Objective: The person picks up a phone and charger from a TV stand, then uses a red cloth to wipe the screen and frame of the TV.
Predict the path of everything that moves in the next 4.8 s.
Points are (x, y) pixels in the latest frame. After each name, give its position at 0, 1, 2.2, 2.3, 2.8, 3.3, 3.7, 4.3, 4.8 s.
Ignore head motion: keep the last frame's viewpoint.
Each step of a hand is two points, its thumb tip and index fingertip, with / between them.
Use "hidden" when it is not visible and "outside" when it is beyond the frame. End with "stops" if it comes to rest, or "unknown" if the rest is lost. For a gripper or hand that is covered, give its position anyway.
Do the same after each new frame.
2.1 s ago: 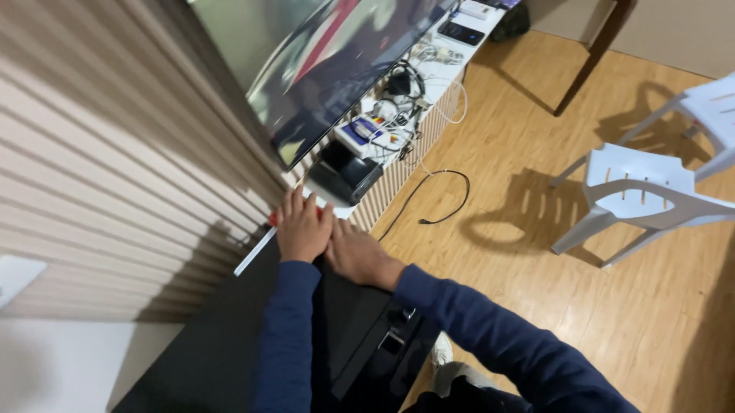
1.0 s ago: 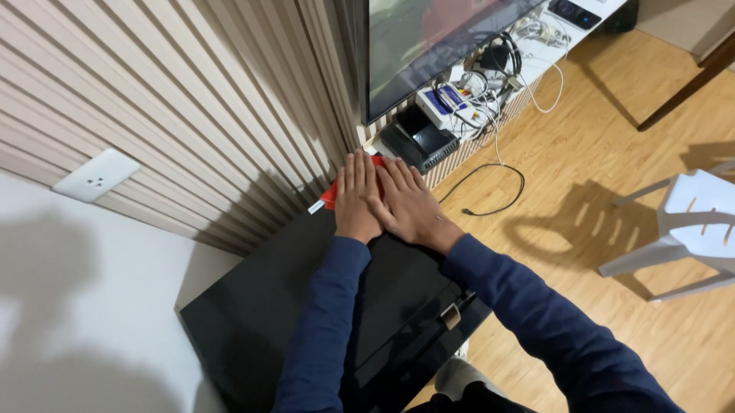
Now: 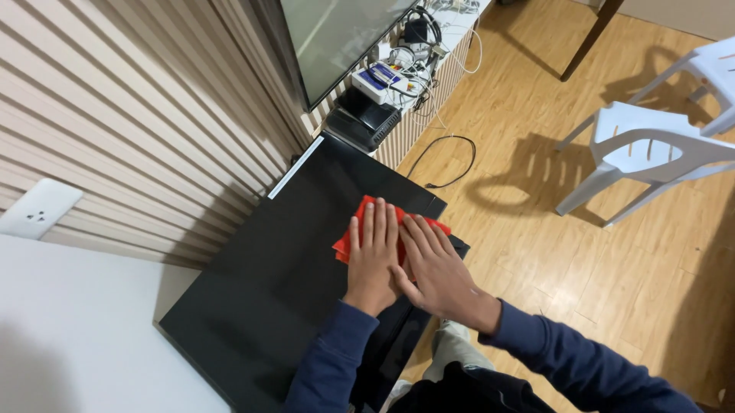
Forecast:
red cloth: (388, 239) (316, 167) (333, 220) (320, 206) (307, 225) (289, 298) (403, 208) (279, 380) (305, 336)
left hand: (410, 256)/(393, 207) (329, 167)/(302, 140) (330, 222)/(322, 177) (317, 202)/(302, 163) (309, 227)/(283, 192) (315, 309)/(269, 272) (436, 218)/(399, 180) (324, 363)/(269, 353) (337, 327)/(286, 301)
right hand: (389, 269)/(398, 229) (309, 182)/(307, 146) (307, 262)/(300, 191) (290, 244)/(284, 175) (298, 280)/(280, 208) (315, 367)/(290, 288) (431, 274)/(416, 199) outside/(244, 375) (313, 341)/(287, 311)

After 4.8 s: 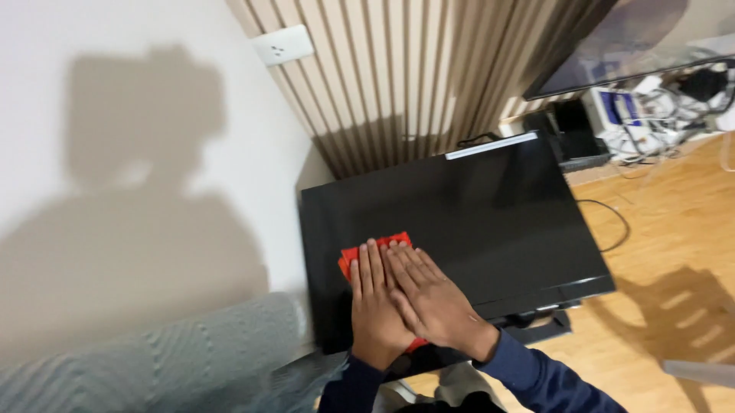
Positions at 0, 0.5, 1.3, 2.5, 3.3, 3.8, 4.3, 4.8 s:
red cloth: (386, 285) (531, 217) (341, 230) (361, 210) (511, 174) (533, 254) (522, 254) (489, 162)
left hand: (413, 299)/(391, 246) (551, 235)/(552, 175) (365, 229)/(318, 200) (380, 205)/(351, 170) (518, 187)/(521, 130) (522, 268)/(555, 219) (523, 273)/(566, 238) (496, 168)/(512, 128)
right hand: (391, 295)/(387, 254) (530, 211)/(544, 178) (321, 228)/(320, 196) (344, 197)/(357, 166) (520, 161)/(531, 138) (521, 265)/(551, 233) (494, 248)/(542, 216) (484, 150)/(512, 116)

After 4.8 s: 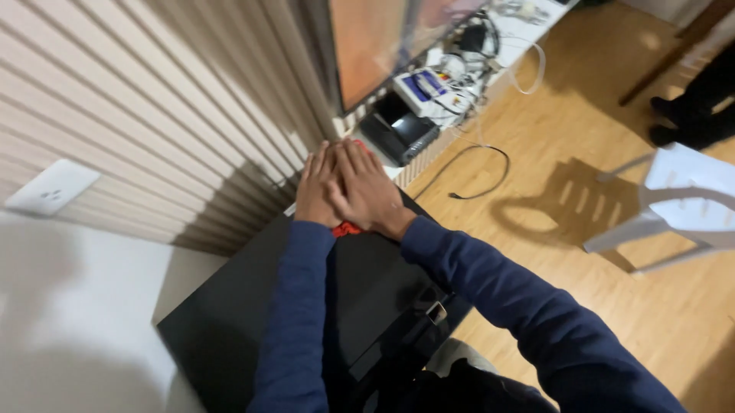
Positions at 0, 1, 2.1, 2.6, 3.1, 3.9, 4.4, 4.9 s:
red cloth: (343, 190) (424, 278) (372, 205) (432, 272) (359, 199) (415, 273) (375, 230) (345, 195)
left hand: (355, 190)/(349, 149) (420, 287)/(441, 239) (385, 207)/(396, 170) (438, 284)/(456, 233) (367, 200)/(364, 150) (423, 277)/(411, 230) (384, 235)/(350, 194) (352, 184)/(323, 166)
right hand: (327, 187)/(337, 145) (403, 282)/(432, 242) (368, 203)/(387, 166) (415, 277)/(445, 237) (346, 193)/(358, 151) (418, 283)/(413, 242) (372, 233)/(355, 199) (329, 173)/(336, 174)

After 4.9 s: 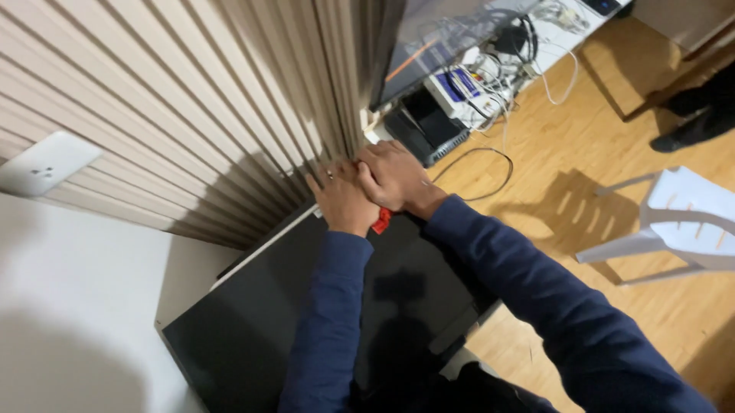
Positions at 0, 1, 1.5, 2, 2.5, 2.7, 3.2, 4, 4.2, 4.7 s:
red cloth: (369, 194) (447, 254) (392, 187) (419, 217) (410, 316) (404, 308) (369, 199) (383, 254) (387, 309) (345, 273)
left hand: (376, 182)/(346, 160) (444, 256)/(454, 208) (394, 194)/(395, 138) (425, 229)/(417, 173) (411, 336)/(403, 286) (402, 330)/(396, 276) (367, 203)/(343, 161) (393, 264)/(373, 219) (399, 323)/(373, 276) (352, 282)/(320, 243)
right hand: (358, 170)/(363, 171) (443, 258)/(453, 220) (392, 164)/(390, 147) (427, 219)/(422, 185) (411, 343)/(408, 294) (403, 329)/(402, 284) (365, 195)/(354, 165) (395, 264)/(381, 228) (403, 331)/(387, 289) (356, 284)/(341, 247)

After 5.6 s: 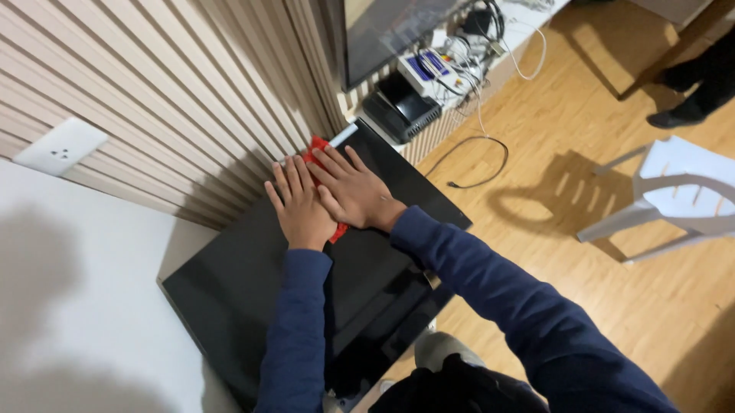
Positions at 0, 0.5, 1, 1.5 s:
red cloth: (322, 192) (316, 307) (312, 301) (366, 171)
left hand: (323, 193)/(299, 160) (330, 325)/(297, 282) (332, 300)/(288, 276) (388, 177)/(366, 126)
right hand: (320, 191)/(308, 167) (327, 327)/(311, 290) (328, 308)/(307, 278) (383, 162)/(374, 139)

